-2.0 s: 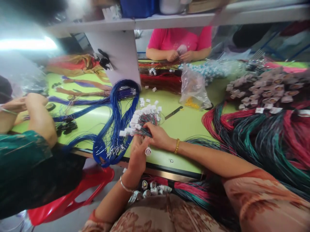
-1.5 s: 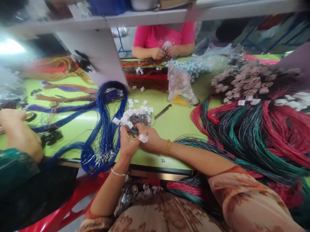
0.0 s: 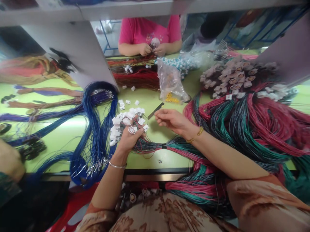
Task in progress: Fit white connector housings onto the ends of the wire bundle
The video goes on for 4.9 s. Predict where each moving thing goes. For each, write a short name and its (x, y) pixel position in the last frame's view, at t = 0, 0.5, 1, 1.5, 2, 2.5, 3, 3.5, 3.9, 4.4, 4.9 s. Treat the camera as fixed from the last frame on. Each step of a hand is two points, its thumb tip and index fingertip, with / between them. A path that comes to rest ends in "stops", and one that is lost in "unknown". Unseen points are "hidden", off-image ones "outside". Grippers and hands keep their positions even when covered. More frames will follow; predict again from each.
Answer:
left hand: (146, 128)/(140, 118) (144, 131)/(142, 126) (145, 131)/(142, 127) (147, 129)/(142, 126) (149, 126)/(148, 126) (147, 126)/(146, 127) (146, 127)/(147, 126) (145, 127)/(145, 126) (146, 127)/(145, 126) (146, 127)/(145, 128) (145, 124)/(143, 127)
right hand: (156, 116)/(156, 115) (153, 125)/(150, 126) (153, 128)/(150, 130) (148, 134)/(140, 127) (168, 109)/(166, 110) (165, 105)/(166, 107) (154, 116)/(155, 115) (150, 123)/(150, 122) (152, 126)/(148, 130) (152, 128)/(151, 128) (147, 135)/(140, 131)

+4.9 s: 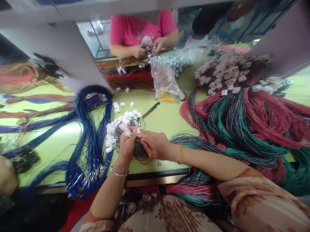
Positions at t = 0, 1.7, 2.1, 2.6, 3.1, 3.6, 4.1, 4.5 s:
left hand: (140, 128)/(138, 130) (150, 139)/(151, 127) (147, 134)/(151, 128) (147, 135)/(149, 128) (146, 135)/(146, 128) (145, 134)/(146, 130) (145, 133)/(147, 132) (146, 133)/(147, 133)
right hand: (143, 138)/(136, 134) (166, 111)/(161, 108) (172, 114)/(170, 113) (171, 113)/(170, 113) (171, 114)/(168, 115) (155, 124)/(152, 124) (153, 132)/(147, 135) (152, 134)/(146, 134)

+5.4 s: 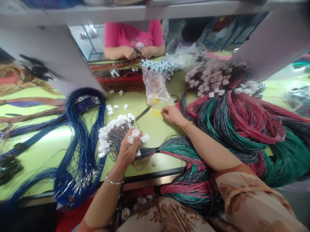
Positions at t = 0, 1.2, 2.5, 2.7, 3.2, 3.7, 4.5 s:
left hand: (138, 136)/(140, 134) (139, 136)/(135, 129) (133, 130)/(134, 135) (128, 136)/(134, 134) (135, 135)/(135, 143) (141, 136)/(141, 136) (142, 141)/(138, 137)
right hand: (164, 114)/(162, 115) (144, 133)/(142, 133) (144, 149)/(147, 151) (161, 117)/(160, 120) (168, 112)/(166, 112) (154, 116)/(157, 117) (144, 135)/(145, 133)

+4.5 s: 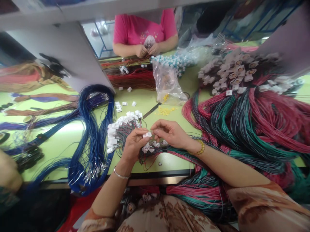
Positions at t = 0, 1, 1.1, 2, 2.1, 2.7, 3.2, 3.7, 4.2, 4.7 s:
left hand: (149, 139)/(145, 135) (152, 138)/(145, 138) (151, 137)/(144, 139) (141, 150)/(135, 139) (141, 150)/(138, 142) (146, 157)/(141, 149) (143, 152)/(144, 149) (152, 151)/(153, 148) (152, 152)/(151, 141) (146, 151)/(149, 142)
right hand: (152, 133)/(152, 132) (154, 135)/(148, 136) (152, 142)/(143, 136) (152, 149)/(151, 146) (150, 149)/(148, 144) (146, 154)/(137, 147) (152, 150)/(145, 150) (172, 116)/(168, 117) (169, 114)/(168, 116) (151, 135)/(152, 135)

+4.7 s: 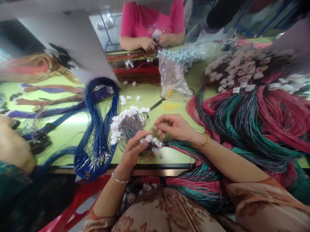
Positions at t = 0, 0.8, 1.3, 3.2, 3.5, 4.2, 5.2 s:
left hand: (149, 142)/(152, 134) (152, 143)/(142, 134) (149, 141)/(143, 137) (148, 125)/(149, 125) (149, 128)/(149, 128) (147, 129)/(147, 127) (152, 132)/(148, 127)
right hand: (155, 127)/(156, 127) (155, 137)/(155, 141) (152, 147)/(145, 141) (186, 104)/(182, 105) (182, 104)/(181, 105) (159, 116)/(159, 115) (157, 127)/(154, 130)

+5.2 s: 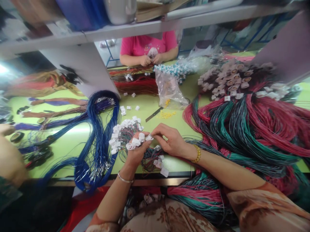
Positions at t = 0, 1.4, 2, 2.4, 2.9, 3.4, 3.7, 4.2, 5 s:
right hand: (155, 136)/(153, 139) (177, 113)/(175, 114) (165, 116)/(166, 113) (160, 124)/(160, 123) (159, 123)/(159, 123) (158, 128)/(156, 126) (157, 130)/(156, 129) (157, 136)/(152, 140) (156, 132)/(150, 130)

